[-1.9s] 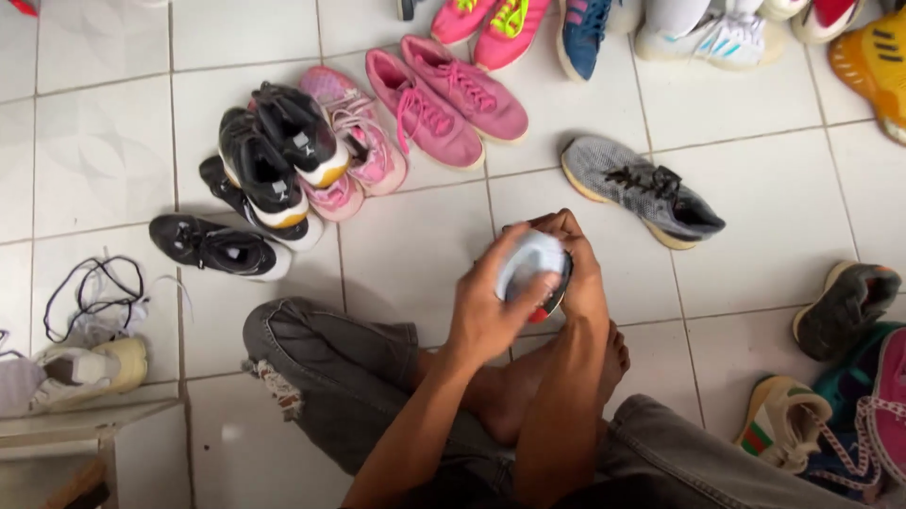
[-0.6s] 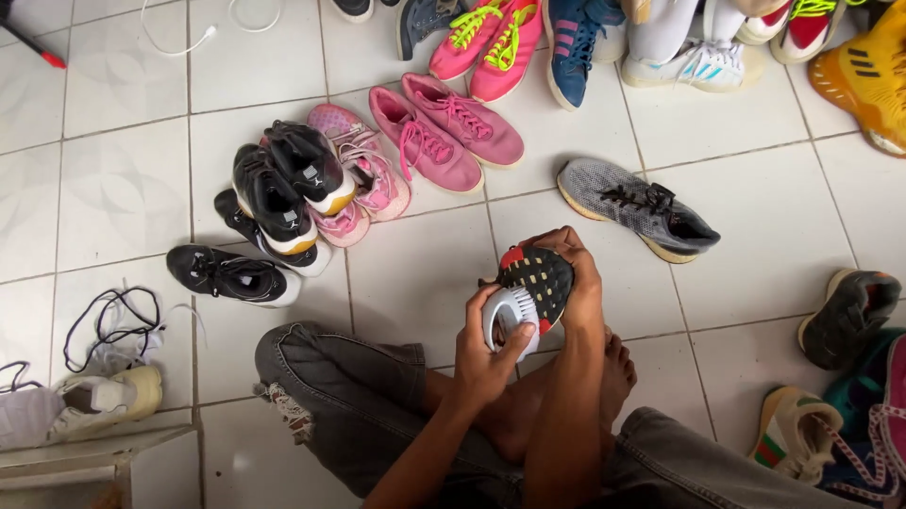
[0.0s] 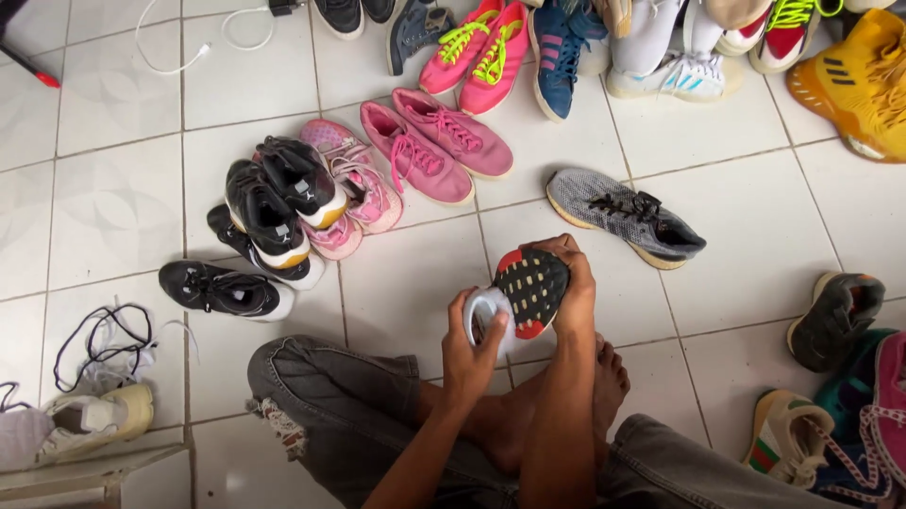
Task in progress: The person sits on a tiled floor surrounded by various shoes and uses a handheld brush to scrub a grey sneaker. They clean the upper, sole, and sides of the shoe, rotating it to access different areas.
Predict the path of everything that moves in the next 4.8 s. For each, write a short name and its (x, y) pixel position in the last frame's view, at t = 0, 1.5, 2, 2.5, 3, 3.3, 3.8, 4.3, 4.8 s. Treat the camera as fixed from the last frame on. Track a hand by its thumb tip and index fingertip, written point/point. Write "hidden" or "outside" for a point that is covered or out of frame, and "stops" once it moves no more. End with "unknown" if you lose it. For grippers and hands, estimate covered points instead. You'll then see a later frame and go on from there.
pale blue scrub brush: (488, 320) (490, 314) (518, 326) (505, 306) (509, 306) (512, 302) (494, 291) (505, 300) (495, 283)
left hand: (504, 314)/(471, 287) (507, 312)/(477, 282) (543, 337)/(509, 291) (522, 304)/(489, 270) (532, 311)/(496, 263) (538, 313)/(504, 262) (510, 285)/(474, 255) (529, 305)/(493, 261) (515, 284)/(483, 243)
right hand: (557, 253)/(529, 255) (572, 249)/(548, 252) (562, 248)/(537, 249) (564, 253)/(536, 254) (543, 259)/(516, 262) (536, 265)/(514, 269) (527, 262)/(506, 266) (521, 264)/(495, 264) (525, 261)/(512, 263)

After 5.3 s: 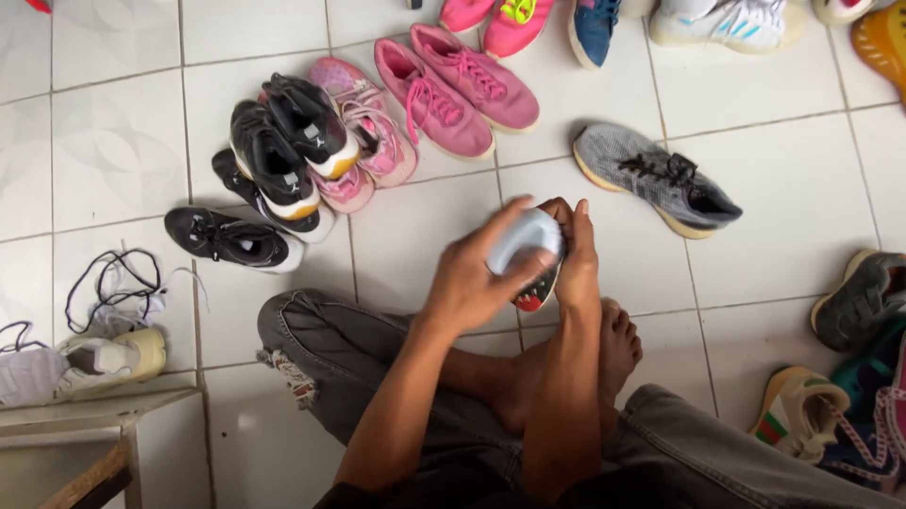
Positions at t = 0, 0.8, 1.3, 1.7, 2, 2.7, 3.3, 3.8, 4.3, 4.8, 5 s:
pale blue scrub brush: (525, 246) (533, 251) (479, 269) (466, 277) (478, 282) (508, 275) (495, 282) (502, 278) (477, 270) (466, 271) (476, 277)
grey knit sneaker with black laces: (541, 286) (537, 269) (535, 259) (532, 255) (536, 253) (550, 249) (544, 257) (551, 277) (534, 272) (540, 268) (542, 268)
left hand: (548, 260)/(529, 192) (554, 275)/(559, 204) (488, 261)/(462, 236) (474, 267)/(449, 255) (486, 274)/(462, 256) (520, 273)/(491, 241) (511, 277)/(482, 245) (529, 288)/(495, 235) (495, 262)/(472, 229) (479, 263)/(457, 246) (484, 267)/(463, 248)
right hand: (585, 202)/(535, 229) (592, 209)/(510, 219) (589, 202)/(537, 218) (581, 208)/(543, 213) (584, 205)/(552, 210) (587, 207)/(557, 212) (571, 215)/(549, 213) (537, 240)/(523, 233) (543, 238)/(529, 230) (571, 229)/(553, 226) (573, 226)/(553, 221)

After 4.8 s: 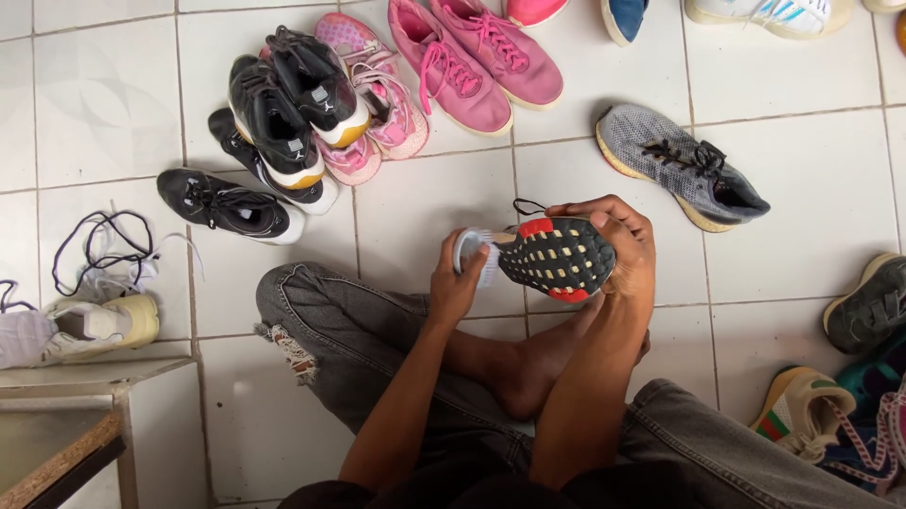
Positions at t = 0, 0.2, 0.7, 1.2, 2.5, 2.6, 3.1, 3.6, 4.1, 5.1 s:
pale blue scrub brush: (474, 254) (484, 261) (489, 277) (515, 285) (542, 263) (534, 263) (534, 260) (539, 278) (527, 261) (526, 270)
grey knit sneaker with black laces: (555, 257) (557, 257) (555, 238) (553, 231) (578, 250) (575, 257) (569, 261) (561, 245) (562, 250) (561, 238)
left hand: (489, 247)/(466, 227) (494, 252)/(471, 230) (497, 270)/(471, 258) (528, 279)/(493, 252) (566, 291)/(546, 216) (563, 283)/(543, 212) (572, 278)/(561, 198) (565, 302)/(559, 223) (551, 284)/(535, 206) (540, 291)/(505, 231)
right hand: (593, 218)/(572, 212) (595, 214)/(572, 208) (601, 194)/(574, 184) (598, 196)/(558, 182) (584, 221)/(540, 207) (580, 224)/(537, 214) (572, 226)/(535, 215) (570, 217)/(528, 209) (564, 217)/(525, 207) (586, 206)/(539, 197)

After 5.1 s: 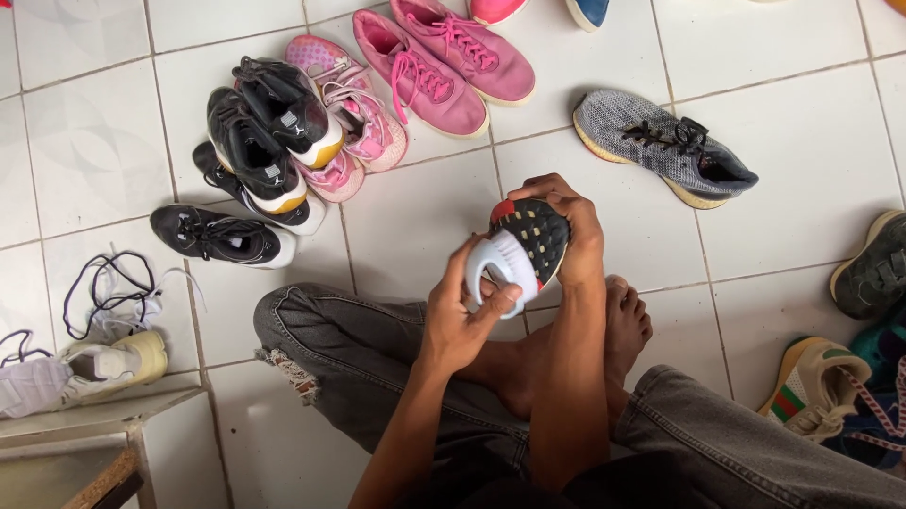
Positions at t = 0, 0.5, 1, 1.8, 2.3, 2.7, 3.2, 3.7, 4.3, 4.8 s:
pale blue scrub brush: (501, 273) (489, 257) (495, 252) (497, 258) (477, 266) (474, 273) (473, 276) (445, 242) (463, 258) (479, 256)
grey knit sneaker with black laces: (534, 238) (530, 239) (526, 236) (545, 243) (538, 246) (531, 246) (537, 246) (490, 238) (516, 246) (523, 244)
left hand: (516, 293)/(478, 236) (496, 245)/(466, 210) (510, 242)/(473, 200) (510, 249)/(487, 215) (485, 255)/(466, 234) (482, 259)/(461, 239) (476, 259)/(454, 246) (439, 233)/(429, 207) (486, 261)/(459, 214) (494, 248)/(458, 214)
right hand: (554, 203)/(508, 199) (545, 207)/(504, 198) (520, 210)/(493, 200) (570, 206)/(524, 200) (587, 210)/(538, 198) (583, 206)/(531, 197) (596, 205)/(545, 199) (554, 202)/(529, 186) (550, 194)/(535, 164) (524, 205)/(521, 197)

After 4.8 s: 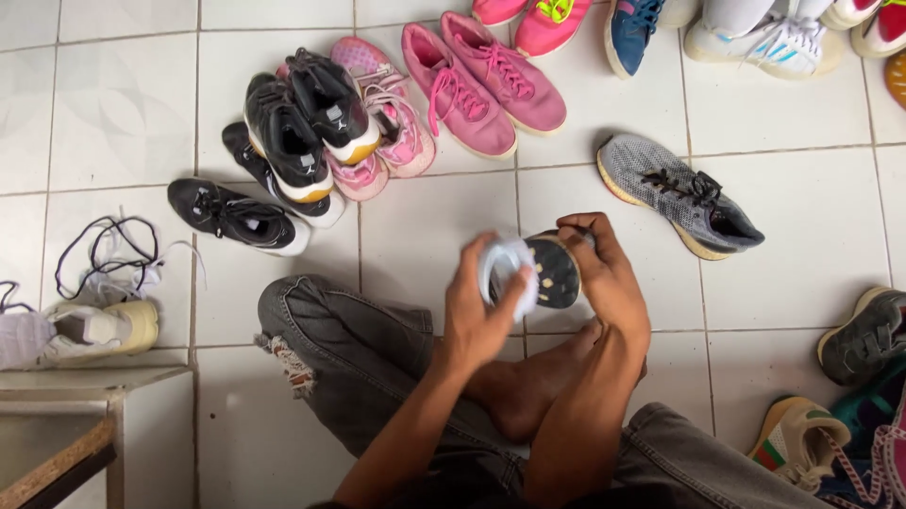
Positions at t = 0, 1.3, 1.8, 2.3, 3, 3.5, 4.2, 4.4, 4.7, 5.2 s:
pale blue scrub brush: (507, 276) (456, 287) (461, 283) (465, 253) (439, 234) (460, 240) (479, 252) (466, 243) (448, 229) (457, 232)
grey knit sneaker with black laces: (553, 270) (566, 207) stops
grey knit sneaker with black laces: (678, 195) (678, 195) (677, 188) (597, 181) (489, 228) (486, 230) (471, 222) stops
left hand: (525, 270)/(489, 232) (468, 269)/(450, 265) (469, 264)/(454, 267) (485, 260)/(452, 226) (460, 245)/(427, 213) (473, 253)/(447, 221) (491, 265)/(471, 227) (482, 252)/(464, 229) (457, 235)/(439, 215) (468, 244)/(453, 220)
right hand: (557, 233)/(551, 225) (570, 282)/(558, 258) (674, 231)/(721, 217) (634, 212)/(627, 224) (511, 252)/(525, 253) (525, 244)/(530, 256) (512, 246)/(506, 251) (502, 230)/(503, 248) (506, 223)/(503, 250) (509, 217)/(503, 247)

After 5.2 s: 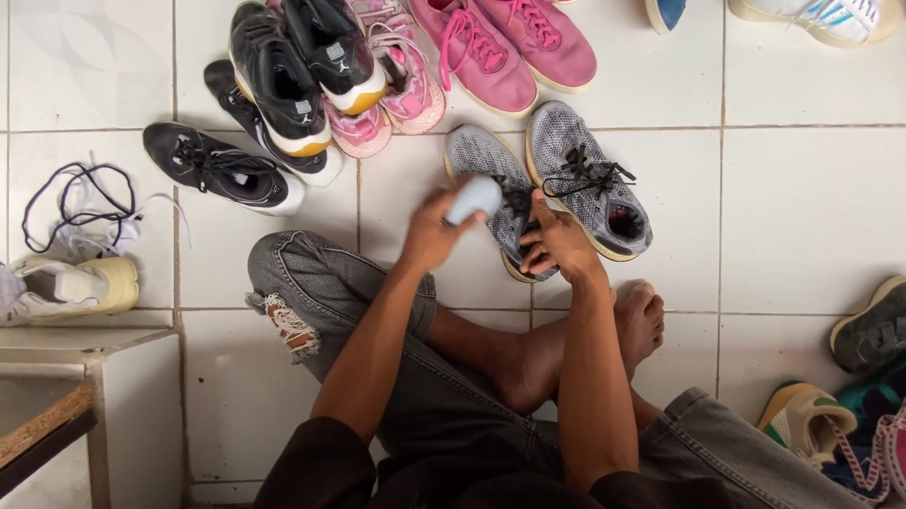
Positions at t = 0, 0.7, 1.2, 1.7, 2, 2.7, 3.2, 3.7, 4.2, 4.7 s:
pale blue scrub brush: (473, 201) (503, 229) (520, 258) (506, 222) (495, 221) (502, 235) (516, 288) (501, 240) (495, 239) (506, 239)
grey knit sneaker with black laces: (500, 194) (497, 192) (510, 187) (520, 190) (511, 192) (505, 192) (515, 190) (520, 191) (531, 191) (536, 191)
left hand: (484, 215)/(469, 186) (507, 243)/(506, 203) (513, 271)/(517, 231) (502, 239)/(494, 205) (492, 235)/(481, 210) (498, 252)/(490, 221) (508, 295)/(516, 262) (491, 258)/(492, 221) (484, 256)/(484, 222) (497, 253)/(496, 220)
right hand: (536, 187)/(523, 220) (544, 188)/(530, 220) (537, 209)/(544, 210) (545, 210)/(547, 219) (535, 206)/(543, 207) (545, 196)/(536, 223) (555, 189)/(551, 234) (549, 192)/(557, 227) (555, 190)/(564, 226) (560, 195)/(558, 212)

